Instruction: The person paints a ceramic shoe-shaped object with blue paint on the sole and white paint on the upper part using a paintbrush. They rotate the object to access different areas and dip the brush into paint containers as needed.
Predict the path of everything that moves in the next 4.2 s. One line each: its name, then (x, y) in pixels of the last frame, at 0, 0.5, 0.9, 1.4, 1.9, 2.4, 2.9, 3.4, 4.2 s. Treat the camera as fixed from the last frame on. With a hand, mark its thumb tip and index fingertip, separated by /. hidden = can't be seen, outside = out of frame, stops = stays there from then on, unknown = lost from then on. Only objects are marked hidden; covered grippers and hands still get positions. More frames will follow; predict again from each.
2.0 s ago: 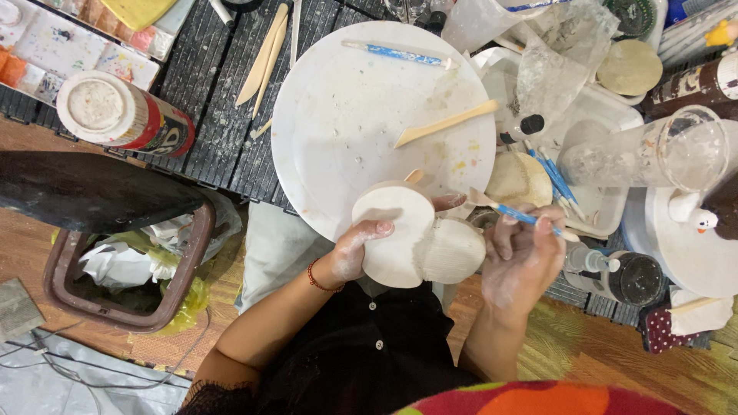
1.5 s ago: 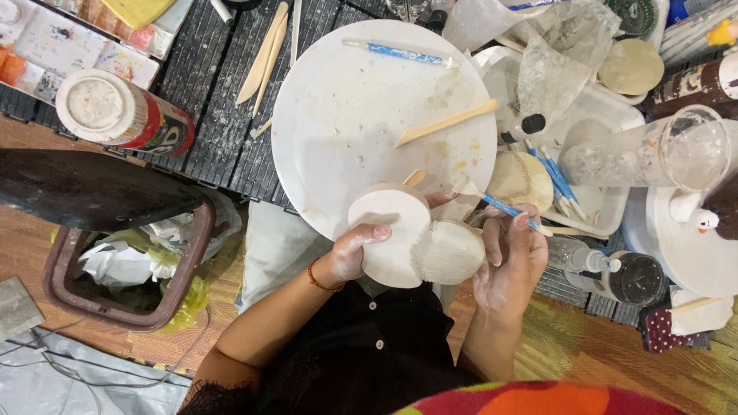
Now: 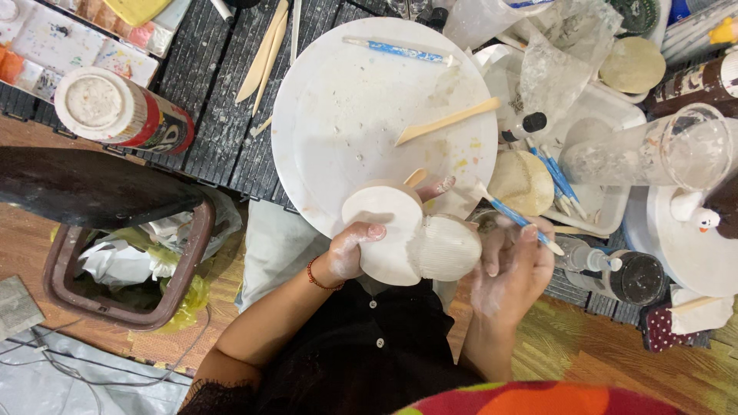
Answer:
blue-handled white-tipped sculpting tool: (517, 218) (501, 227) (486, 225) (475, 217) (474, 216) (474, 217) (495, 238) (476, 230) (512, 233)
left hand: (381, 234)/(433, 203) (378, 230)/(410, 213) (375, 233)/(411, 212) (372, 236)/(420, 209) (377, 239)/(439, 195) (376, 238)/(432, 201) (372, 237)/(434, 198) (367, 237)/(396, 221) (371, 237)/(406, 220)
right hand: (534, 232)/(521, 225) (503, 240)/(519, 238) (483, 234)/(500, 225) (475, 232)/(483, 225) (477, 233)/(486, 226) (479, 234)/(488, 228) (492, 245)/(504, 235) (477, 239)/(487, 229) (518, 243)/(529, 231)

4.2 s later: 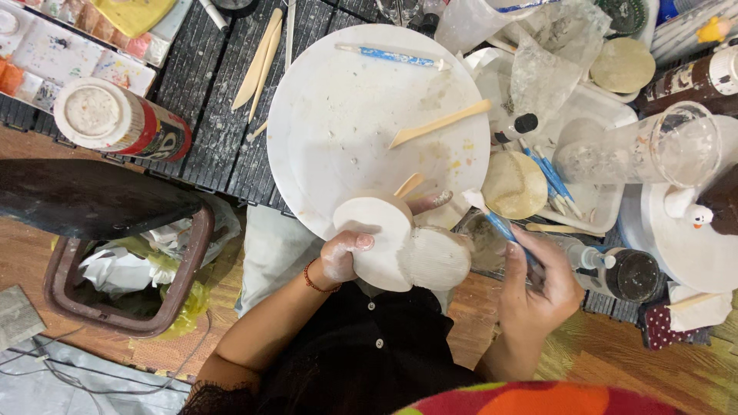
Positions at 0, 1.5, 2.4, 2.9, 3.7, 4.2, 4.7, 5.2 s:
white clay shoe-shaped piece: (399, 244) (403, 246) (400, 244) (400, 245) (400, 226) (403, 221) stops
blue-handled white-tipped sculpting tool: (505, 232) (498, 230) (498, 232) (493, 228) (528, 247) (445, 244) (431, 242) (473, 266)
left hand: (367, 240)/(401, 222) (376, 243)/(435, 214) (369, 238)/(408, 222) (367, 240)/(406, 220) (369, 215)/(424, 174) (379, 221)/(421, 182) (374, 219)/(418, 178) (377, 211)/(418, 171)
right hand: (512, 241)/(522, 229) (514, 245)/(522, 235) (506, 239)/(513, 232) (499, 236)/(507, 228) (529, 260)/(541, 255) (450, 259)/(461, 255) (433, 258)/(444, 250) (485, 287)/(498, 286)

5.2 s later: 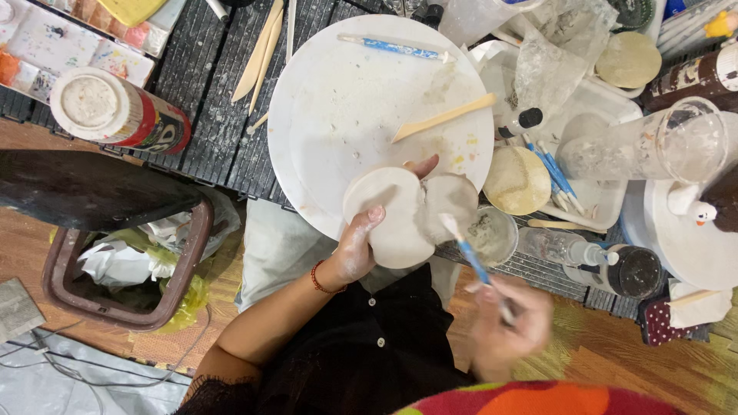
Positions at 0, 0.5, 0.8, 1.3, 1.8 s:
white clay shoe-shaped piece: (407, 214) (419, 232) (424, 238) stops
blue-handled white-tipped sculpting tool: (476, 264) (545, 257) (546, 250) (538, 253) (539, 265)
left hand: (381, 207)/(422, 167) (394, 202)/(446, 192) (402, 208)/(451, 195) stops
right hand: (488, 286)/(501, 285) (585, 262)/(571, 261) (587, 247)/(577, 250) (573, 254)/(564, 252) (575, 272)/(572, 267)

